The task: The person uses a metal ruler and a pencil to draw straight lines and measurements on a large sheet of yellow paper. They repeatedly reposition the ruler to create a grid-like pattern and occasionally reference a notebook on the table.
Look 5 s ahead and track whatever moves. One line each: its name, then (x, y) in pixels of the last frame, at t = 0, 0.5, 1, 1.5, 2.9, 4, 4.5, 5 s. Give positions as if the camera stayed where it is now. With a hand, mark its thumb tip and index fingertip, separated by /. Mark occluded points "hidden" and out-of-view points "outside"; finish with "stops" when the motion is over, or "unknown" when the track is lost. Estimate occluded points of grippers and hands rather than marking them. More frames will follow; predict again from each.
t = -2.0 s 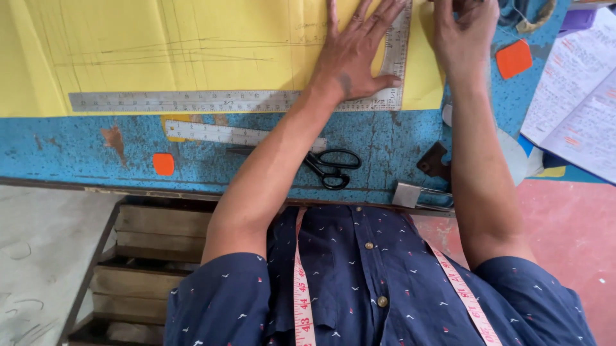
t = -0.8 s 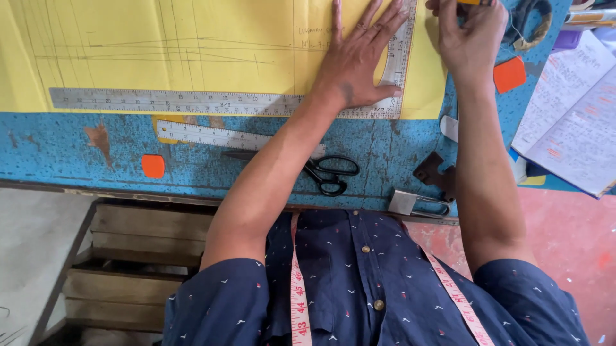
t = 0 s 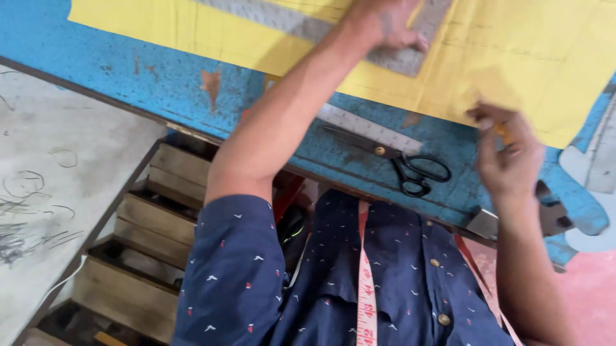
L-shaped metal square ruler: (303, 27) hidden hidden hidden outside stops
short straight metal ruler: (351, 123) (351, 123) (351, 123) (346, 123) (361, 72) (340, 75) stops
yellow pencil: (501, 131) (357, 136) (322, 91) (344, 142) (411, 148) (299, 91) (296, 88) (291, 101)
black tailor's scissors: (387, 154) (387, 154) (387, 154) (387, 154) (401, 168) (334, 122) stops
right hand: (487, 119)/(476, 114) (346, 128)/(343, 117) (315, 85)/(307, 74) (340, 138)/(348, 120) (418, 140)/(405, 148) (300, 86)/(311, 79) (297, 84)/(307, 77) (300, 95)/(303, 84)

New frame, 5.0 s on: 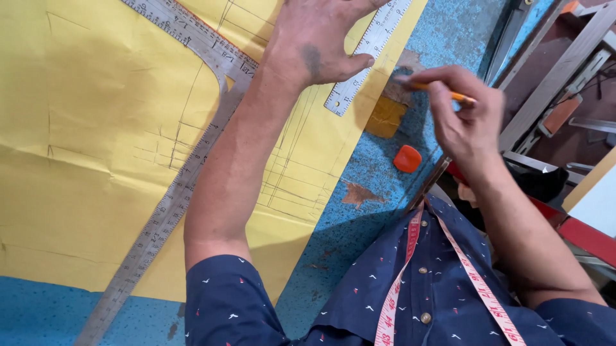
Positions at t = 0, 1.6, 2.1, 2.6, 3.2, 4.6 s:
short straight metal ruler: (372, 43) (403, 11) (399, 18) (360, 93) (346, 124) (327, 162)
yellow pencil: (438, 90) hidden (423, 91) (415, 86) (369, 187) hidden
left hand: (372, 55)/outside (399, 30)/(366, 6) (401, 29)/(367, 20) (354, 129)/(365, 59) (349, 155)/(354, 91) (320, 207)/(321, 154)

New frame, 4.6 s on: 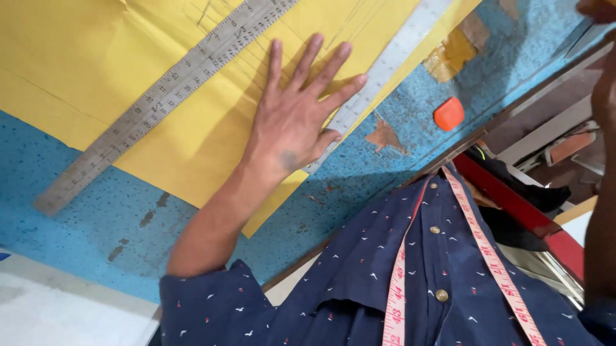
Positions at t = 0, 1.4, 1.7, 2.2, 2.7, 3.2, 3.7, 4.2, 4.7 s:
short straight metal ruler: (377, 79) (408, 146) (448, 86) outside outside outside outside outside outside
yellow pencil: hidden (555, 16) outside outside outside outside outside outside outside
black tailor's scissors: (584, 34) (584, 34) (584, 34) outside outside stops
left hand: (341, 137)/(367, 74) (420, 150)/(405, 139) (436, 110)/(432, 102) outside outside outside outside outside outside

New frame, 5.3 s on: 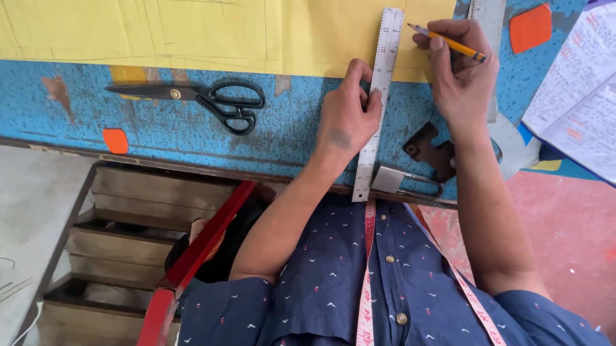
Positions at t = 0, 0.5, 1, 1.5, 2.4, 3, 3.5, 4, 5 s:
short straight metal ruler: (377, 104) (377, 106) (376, 104) (313, 95) (404, 104) (404, 106) (405, 104) (391, 85) (352, 24)
yellow pencil: (449, 43) (451, 36) (441, 27) (432, 165) (510, 97) (493, 20) (485, 16) (484, 49) (501, 2)
silver padlock: (401, 182) (401, 182) (401, 182) (398, 179) (302, 158) stops
dark notched metal plate: (431, 153) (431, 153) (431, 153) (421, 141) (324, 126) stops
left hand: (379, 93)/(369, 85) (379, 94)/(369, 86) (378, 93)/(368, 86) (313, 86)/(308, 78) (405, 91)/(396, 88) (405, 94)/(397, 86) (405, 96)/(398, 86) (386, 71)/(379, 64) (408, 31)/(350, 10)
right hand: (439, 36)/(432, 29) (439, 29)/(430, 22) (432, 23)/(424, 20) (398, 181)/(421, 149) (490, 90)/(499, 64) (472, 11)/(459, 26) (474, 9)/(459, 9) (469, 36)/(459, 34) (485, 1)/outside

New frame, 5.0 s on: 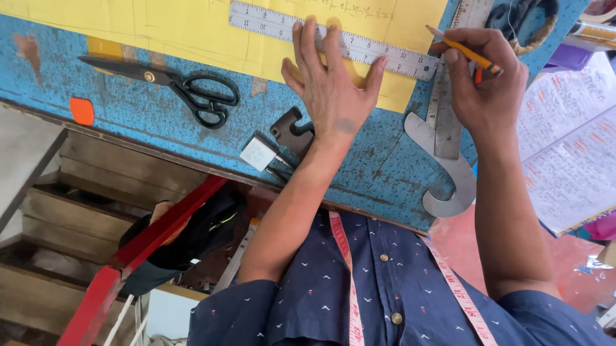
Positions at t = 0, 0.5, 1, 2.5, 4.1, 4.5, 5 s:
short straight metal ruler: (335, 41) (334, 42) (333, 42) (310, 3) outside stops
yellow pencil: (466, 51) (456, 33) (432, 46) (408, 110) (410, 20) outside outside
left hand: (386, 59)/(336, 28) (386, 59)/(335, 28) (386, 59)/(337, 30) outside outside outside outside
right hand: (452, 47)/(452, 38) (448, 27)/(440, 25) (426, 43)/(417, 43) (408, 97)/(393, 91) (408, 8)/(405, 0) outside outside

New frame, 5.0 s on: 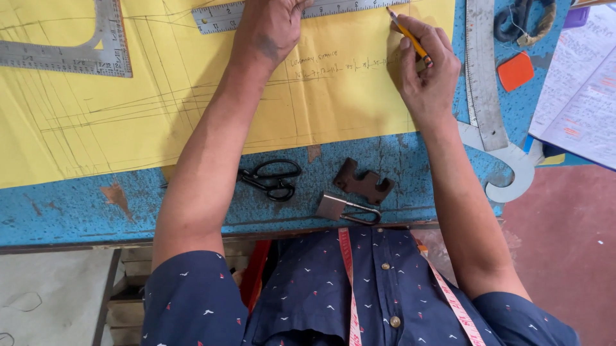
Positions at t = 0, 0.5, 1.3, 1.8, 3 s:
short straight metal ruler: (308, 6) (345, 27) (404, 60) (418, 67) (395, 73)
yellow pencil: (410, 37) (440, 36) (456, 22) (456, 21) (427, 29)
right hand: (409, 38)/(400, 19) (432, 26)/(417, 30) (446, 16)/(434, 17) (441, 13)/(444, 22) (423, 29)/(406, 22)

